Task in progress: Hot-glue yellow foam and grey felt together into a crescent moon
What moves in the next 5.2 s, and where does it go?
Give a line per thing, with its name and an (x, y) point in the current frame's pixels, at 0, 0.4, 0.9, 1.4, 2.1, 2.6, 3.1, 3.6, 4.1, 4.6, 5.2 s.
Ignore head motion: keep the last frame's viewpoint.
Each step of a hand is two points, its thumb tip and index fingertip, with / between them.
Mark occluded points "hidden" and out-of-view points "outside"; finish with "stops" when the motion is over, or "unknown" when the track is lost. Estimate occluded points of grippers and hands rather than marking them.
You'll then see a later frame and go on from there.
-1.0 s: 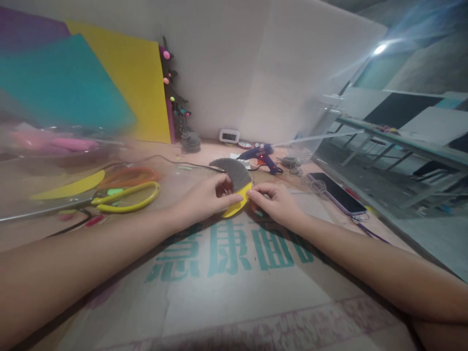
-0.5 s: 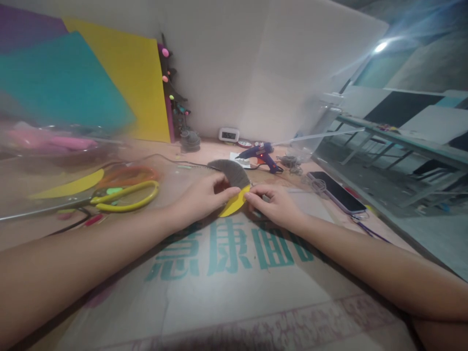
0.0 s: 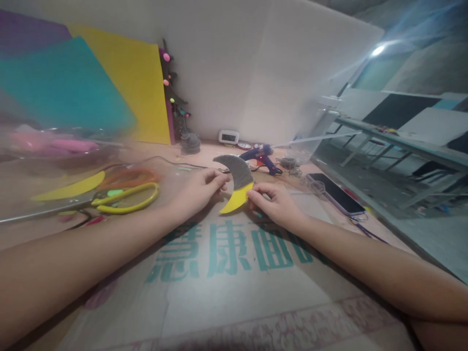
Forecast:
grey felt and yellow foam crescent moon: (243, 183) (243, 183) (240, 186) (241, 190) (241, 192) (242, 197) (240, 192) stops
left hand: (228, 176)/(227, 185) (228, 171)/(228, 187) (232, 178)/(226, 186) (238, 188)/(228, 197) (238, 185)/(226, 198) (240, 192)/(232, 201) (236, 182)/(226, 196) stops
right hand: (248, 193)/(252, 207) (248, 193)/(252, 207) (245, 196)/(249, 209) (245, 195)/(250, 210) (248, 189)/(247, 189) (241, 204)/(241, 206) (256, 178)/(257, 184) (254, 182)/(250, 186) (248, 189)/(248, 194) (252, 189)/(242, 187) (244, 198)/(249, 205)

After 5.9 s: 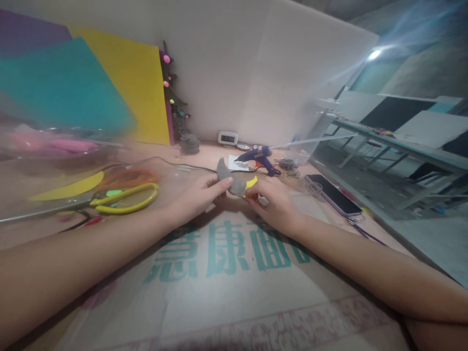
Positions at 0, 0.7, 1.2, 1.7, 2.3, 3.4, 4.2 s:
left hand: (233, 178)/(225, 195) (225, 169)/(223, 179) (229, 175)/(228, 183) (229, 180)/(224, 189) (228, 177)/(228, 183) stops
right hand: (248, 196)/(247, 200) (253, 179)/(253, 180) (247, 187)/(250, 190) (247, 188)/(252, 190) (248, 187)/(253, 189) (274, 173)/(273, 165) (273, 176)/(272, 166)

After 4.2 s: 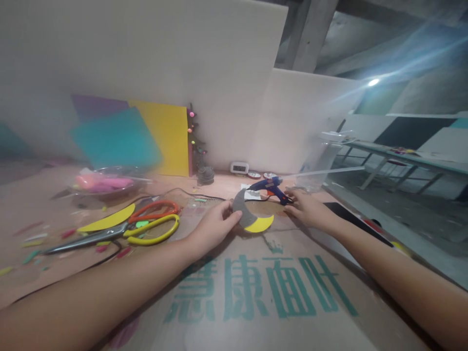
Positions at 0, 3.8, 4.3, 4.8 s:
dark blue hot glue gun: (268, 184) (285, 231) stops
right hand: (286, 206)/(284, 195) (272, 235)/(267, 224) unknown

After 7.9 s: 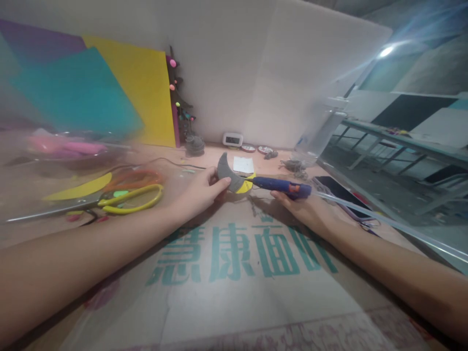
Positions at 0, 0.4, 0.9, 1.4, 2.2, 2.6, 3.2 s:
dark blue hot glue gun: (282, 186) (281, 186) (290, 172) (293, 174) (285, 184) (294, 168) (269, 153)
right hand: (273, 190)/(276, 192) (271, 191)/(277, 194) (281, 175)/(283, 194) (285, 178)/(280, 187) (278, 188)/(277, 192) (288, 171)/(283, 187) (266, 160)/(268, 162)

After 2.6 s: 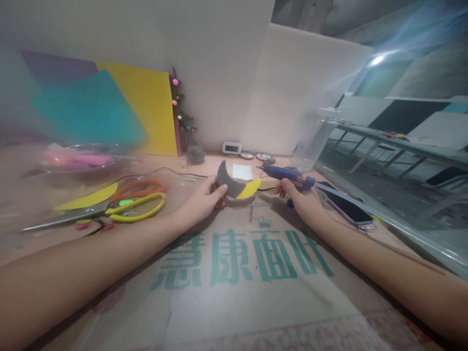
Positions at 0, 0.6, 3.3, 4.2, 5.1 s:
grey felt and yellow foam crescent moon: (235, 189) (238, 193) (232, 179) (239, 193) (237, 184)
dark blue hot glue gun: (288, 175) (265, 162) (259, 164) stops
left hand: (229, 187)/(226, 189) (233, 190)/(232, 193) (231, 183)/(228, 186) (236, 197)/(232, 195) (235, 194)/(236, 198)
right hand: (283, 179)/(280, 193) (263, 167)/(265, 170) unknown

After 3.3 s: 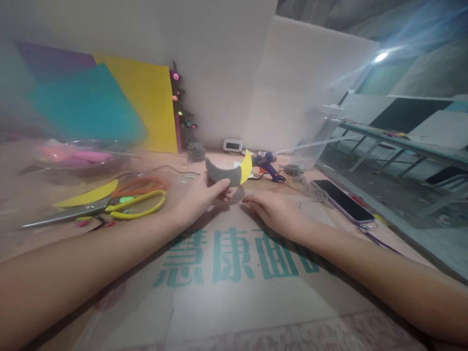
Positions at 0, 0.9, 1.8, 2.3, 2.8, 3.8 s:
grey felt and yellow foam crescent moon: (233, 176) (241, 191) (239, 182) (251, 194) (239, 183) (254, 199)
left hand: (233, 181)/(230, 184) (238, 195)/(233, 193) (237, 192)/(237, 196) (243, 199)/(242, 198) (236, 190)/(230, 194) (243, 206)/(243, 208)

